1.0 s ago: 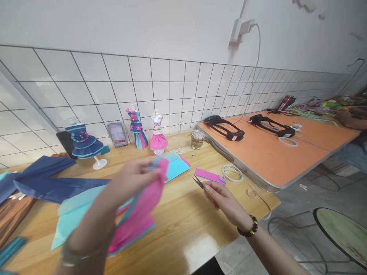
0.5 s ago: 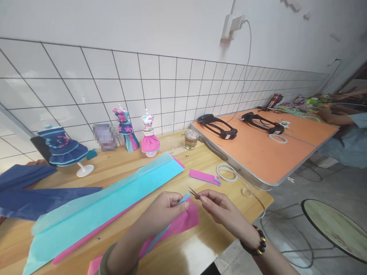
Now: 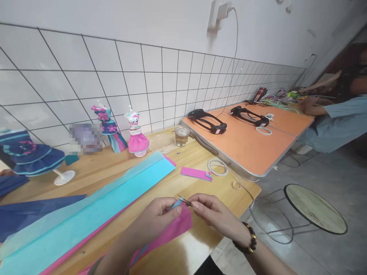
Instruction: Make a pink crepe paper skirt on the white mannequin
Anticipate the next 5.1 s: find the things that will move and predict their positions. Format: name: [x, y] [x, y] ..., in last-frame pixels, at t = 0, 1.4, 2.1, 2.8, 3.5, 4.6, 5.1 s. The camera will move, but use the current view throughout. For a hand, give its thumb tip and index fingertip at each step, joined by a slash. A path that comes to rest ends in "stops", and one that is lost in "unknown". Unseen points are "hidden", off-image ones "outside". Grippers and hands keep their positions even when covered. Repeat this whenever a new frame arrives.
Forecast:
long pink crepe paper strip with blue edge: [169, 231] [173, 233] [184, 231] [200, 223] [199, 169] [184, 173] [172, 177]
black and yellow thread snips: [187, 202] [193, 194] [204, 191] stops
left hand: [186, 206]/[186, 220] [186, 207]/[171, 218] [193, 215]/[192, 229] [192, 223]/[189, 237] [188, 211]/[188, 206] [182, 222]/[187, 219] [183, 215]/[189, 206]
right hand: [190, 202]/[187, 210] [195, 194]/[191, 201] [198, 204]/[191, 195] [227, 213]/[219, 212] [237, 93]/[230, 100] [186, 89]/[185, 93] [163, 111]/[163, 114]

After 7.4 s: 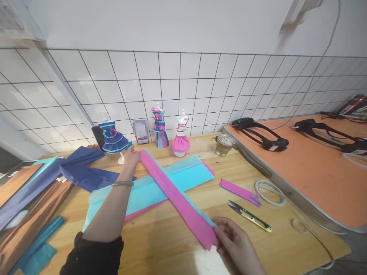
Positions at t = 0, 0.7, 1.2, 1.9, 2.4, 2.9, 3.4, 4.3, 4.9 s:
long pink crepe paper strip with blue edge: [177, 198] [177, 208] [168, 195] [171, 198] [166, 196] stops
black and yellow thread snips: [250, 216] [250, 216] [250, 216] [231, 224] [212, 243] [207, 246] [206, 243] [202, 236] [201, 235]
right hand: [213, 225]/[212, 224] [209, 228]/[209, 220] [229, 218]/[224, 212] [239, 226]/[231, 219] [210, 234]/[205, 245] [205, 232]/[199, 245] [204, 230]/[198, 244] stops

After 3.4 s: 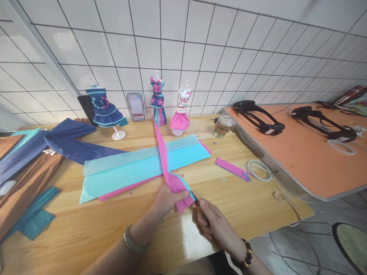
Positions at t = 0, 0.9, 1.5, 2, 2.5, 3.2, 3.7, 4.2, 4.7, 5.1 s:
long pink crepe paper strip with blue edge: [166, 171] [166, 171] [165, 172] [165, 172] [167, 171] [171, 173] [172, 174] [173, 174] [175, 176] [175, 176]
black and yellow thread snips: [200, 209] [197, 203] stops
left hand: [191, 192]/[183, 177] [191, 192]/[183, 177] [191, 192]/[183, 178] [191, 192]/[184, 177] [193, 193]/[185, 177] [195, 197]/[188, 179] [196, 198]/[191, 183] [192, 191]/[188, 181] [195, 196]/[191, 183] [194, 196]/[189, 183]
right hand: [200, 198]/[193, 210] [198, 199]/[194, 210] [199, 198]/[195, 211] [199, 198]/[196, 211] [199, 198]/[197, 211] [198, 197]/[201, 214] [200, 198]/[201, 215] [200, 200]/[201, 217] [199, 198]/[200, 213] [197, 197]/[198, 212]

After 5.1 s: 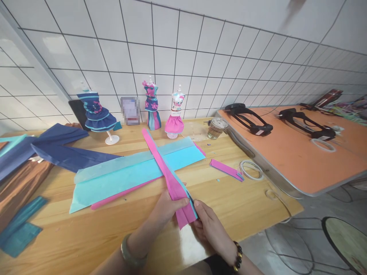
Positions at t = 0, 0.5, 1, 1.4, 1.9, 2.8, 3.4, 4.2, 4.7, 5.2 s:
long pink crepe paper strip with blue edge: [170, 180] [171, 180] [172, 182] [174, 185] [174, 184] [176, 187] [177, 187] [176, 189] [178, 191] [178, 193]
right hand: [193, 199]/[194, 214] [193, 200]/[194, 214] [194, 201]/[195, 216] [194, 200]/[194, 215] [194, 199]/[192, 215] [195, 199]/[189, 211] [195, 199]/[185, 207] [196, 203]/[190, 215] [196, 201]/[189, 212] [194, 199]/[185, 205]

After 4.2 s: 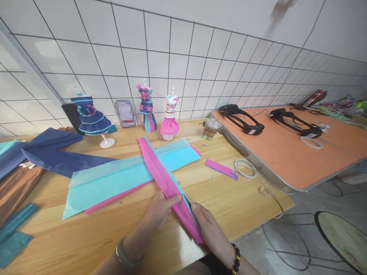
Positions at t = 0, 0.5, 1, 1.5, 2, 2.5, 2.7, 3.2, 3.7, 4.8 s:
long pink crepe paper strip with blue edge: [171, 190] [174, 192] [174, 194] [175, 194] [175, 195] [175, 201] [177, 204] stops
left hand: [184, 194]/[181, 183] [185, 196]/[181, 183] [186, 198]/[182, 185] [186, 199]/[183, 186] [186, 198]/[183, 186] [183, 193]/[181, 185] [184, 195]/[181, 184] [186, 197]/[185, 188] [184, 194]/[183, 187] [185, 194]/[182, 191]
right hand: [191, 202]/[186, 215] [191, 200]/[184, 213] [189, 199]/[180, 206] [190, 199]/[184, 210] [190, 199]/[185, 212] [190, 203]/[185, 216] [190, 201]/[181, 209] [189, 200]/[179, 203] [189, 200]/[181, 207] [189, 200]/[179, 207]

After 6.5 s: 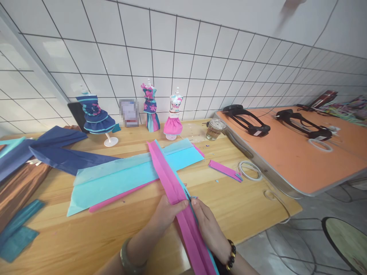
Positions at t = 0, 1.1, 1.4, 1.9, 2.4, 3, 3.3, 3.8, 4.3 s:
long pink crepe paper strip with blue edge: [183, 212] [181, 209] [181, 209] [181, 209] [180, 207] [180, 207] [179, 207] [179, 207] [177, 205]
left hand: [190, 200]/[188, 187] [188, 196]/[185, 188] [187, 196]/[183, 188] [186, 196]/[184, 189] [186, 194]/[184, 188] [185, 194]/[184, 189] [185, 194]/[184, 189] [185, 194]/[185, 189] [181, 190]/[181, 186]

